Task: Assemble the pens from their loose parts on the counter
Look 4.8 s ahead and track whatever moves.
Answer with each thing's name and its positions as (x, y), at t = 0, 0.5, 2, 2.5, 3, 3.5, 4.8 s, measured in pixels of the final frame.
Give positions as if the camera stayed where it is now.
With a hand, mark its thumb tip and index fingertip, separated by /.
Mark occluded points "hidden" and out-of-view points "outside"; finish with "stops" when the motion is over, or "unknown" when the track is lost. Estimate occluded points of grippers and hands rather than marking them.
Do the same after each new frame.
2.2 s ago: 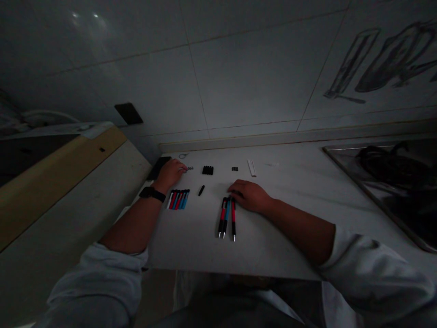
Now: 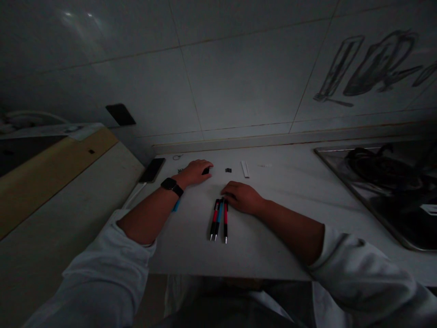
red pen: (226, 220) (227, 221) (226, 180) (224, 179) (224, 179) (224, 181) (210, 181)
black pen grip: (226, 231) (226, 230) (237, 178) (236, 178) (237, 179) (236, 181) (251, 181)
left hand: (210, 176)/(213, 168) (215, 172)/(217, 166) (217, 182)/(217, 180) (215, 179)/(216, 179) (215, 179)/(216, 179) (216, 180)/(216, 179) (206, 179)/(207, 177)
right hand: (226, 197)/(221, 196) (229, 211)/(227, 210) (240, 176)/(242, 185) (240, 176)/(241, 180) (238, 183)/(240, 179) (239, 182)/(241, 183) (246, 182)/(244, 183)

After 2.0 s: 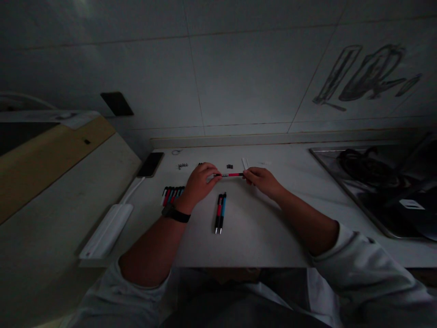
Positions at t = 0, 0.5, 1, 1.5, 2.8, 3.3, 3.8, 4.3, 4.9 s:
red pen: (231, 175) (229, 174) (228, 174) (228, 176) (215, 176) (211, 178) (188, 189) (182, 198) (183, 197)
black pen grip: (242, 174) (240, 174) (241, 175) (240, 176) (253, 177) (252, 179) (252, 179) (251, 178) (241, 181)
white ink refill: hidden hidden hidden hidden (239, 175) (238, 177) (237, 178) (235, 178) (242, 166)
left hand: (220, 177)/(221, 176) (219, 175)/(219, 175) (218, 175)/(219, 174) (219, 176)/(219, 175) (209, 174)/(210, 173) (209, 175)/(208, 173) (192, 179)/(190, 177) (187, 190)/(188, 189) (203, 180)/(203, 177)

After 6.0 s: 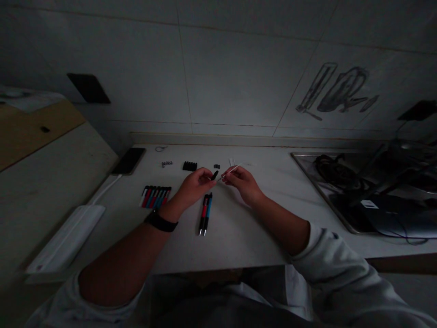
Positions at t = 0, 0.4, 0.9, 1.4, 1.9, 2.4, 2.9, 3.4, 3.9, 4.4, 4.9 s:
black pen grip: (215, 175) (215, 176) (204, 166) (205, 165) (205, 164) (203, 162) (199, 159) (197, 158) (195, 157) (198, 159) (200, 160)
small pen spring: hidden hidden hidden hidden hidden (206, 169) (222, 165) stops
left hand: (215, 183)/(212, 178) (215, 183)/(210, 179) (208, 173)/(202, 169) (209, 174)/(203, 170) (209, 173)/(203, 169) (206, 171)/(202, 167) (203, 168)/(198, 166) (200, 166)/(196, 164) (200, 165)/(195, 163) (202, 167)/(198, 164) (202, 169)/(199, 166)
right hand: (227, 174)/(228, 175) (232, 168)/(233, 169) (241, 156)/(241, 151) (238, 166)/(238, 163) (233, 160)/(232, 157) (209, 168)/(210, 169) (225, 164)/(225, 165) (224, 164)/(225, 165) (206, 183)/(204, 183) (258, 150)/(259, 150) (261, 166)/(260, 165)

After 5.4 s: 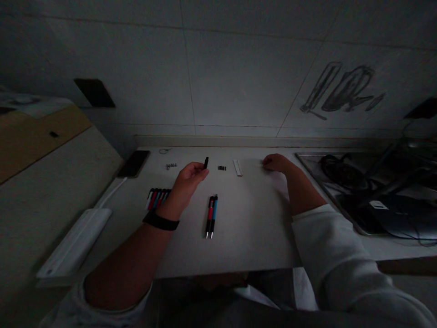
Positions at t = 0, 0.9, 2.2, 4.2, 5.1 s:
black pen grip: (206, 163) (217, 180) (221, 180) (221, 182) (213, 173)
silver pen tip: hidden (211, 181) (214, 178) (170, 167) hidden
left hand: (209, 172)/(205, 169) (215, 184)/(217, 181) (214, 179)/(215, 180) (169, 165)/(171, 164) (210, 177)/(217, 169)
right hand: (265, 168)/(263, 166) (222, 180)/(224, 185) (224, 179)/(224, 182) (226, 185)/(223, 182) (225, 179)/(225, 171)

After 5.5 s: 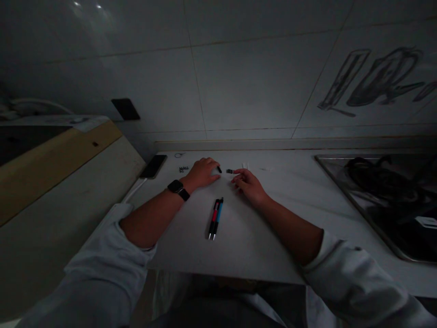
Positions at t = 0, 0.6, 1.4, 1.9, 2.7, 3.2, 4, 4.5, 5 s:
blue pen: (219, 215) (219, 215) (219, 215) (224, 214) (226, 190) (225, 178) stops
black pen grip: (219, 169) (214, 170) hidden hidden (210, 172) stops
left hand: (219, 177)/(220, 167) (213, 176)/(218, 165) (213, 168)/(219, 158) (213, 181)/(219, 175) (223, 193)/(225, 189) (215, 180)/(216, 176) stops
right hand: (235, 180)/(234, 174) (234, 182)/(233, 176) (226, 204)/(219, 204) (225, 209)/(227, 207) (234, 195)/(229, 187) (239, 178)/(240, 183) (237, 178)/(238, 180) stops

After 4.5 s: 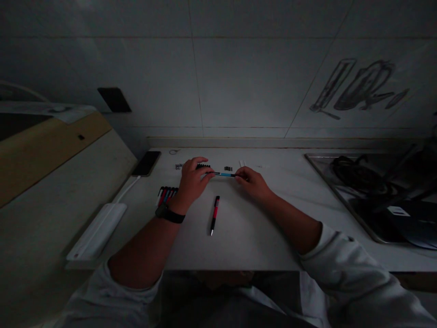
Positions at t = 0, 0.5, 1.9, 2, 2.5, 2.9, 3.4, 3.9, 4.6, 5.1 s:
blue pen: (224, 175) (223, 175) (224, 176) (221, 174) (209, 179) (205, 178) (190, 188) (183, 198) stops
black pen grip with white refill: hidden hidden hidden (241, 177) (244, 178) (244, 178) (243, 179) (244, 178) (242, 174) (231, 180)
left hand: (213, 174)/(213, 172) (213, 175)/(213, 172) (215, 176)/(215, 173) (213, 173)/(214, 171) (205, 177)/(205, 176) (203, 176)/(203, 175) (193, 179)/(190, 177) (191, 191)/(187, 189) (189, 188)/(186, 187) (229, 188)/(227, 182)

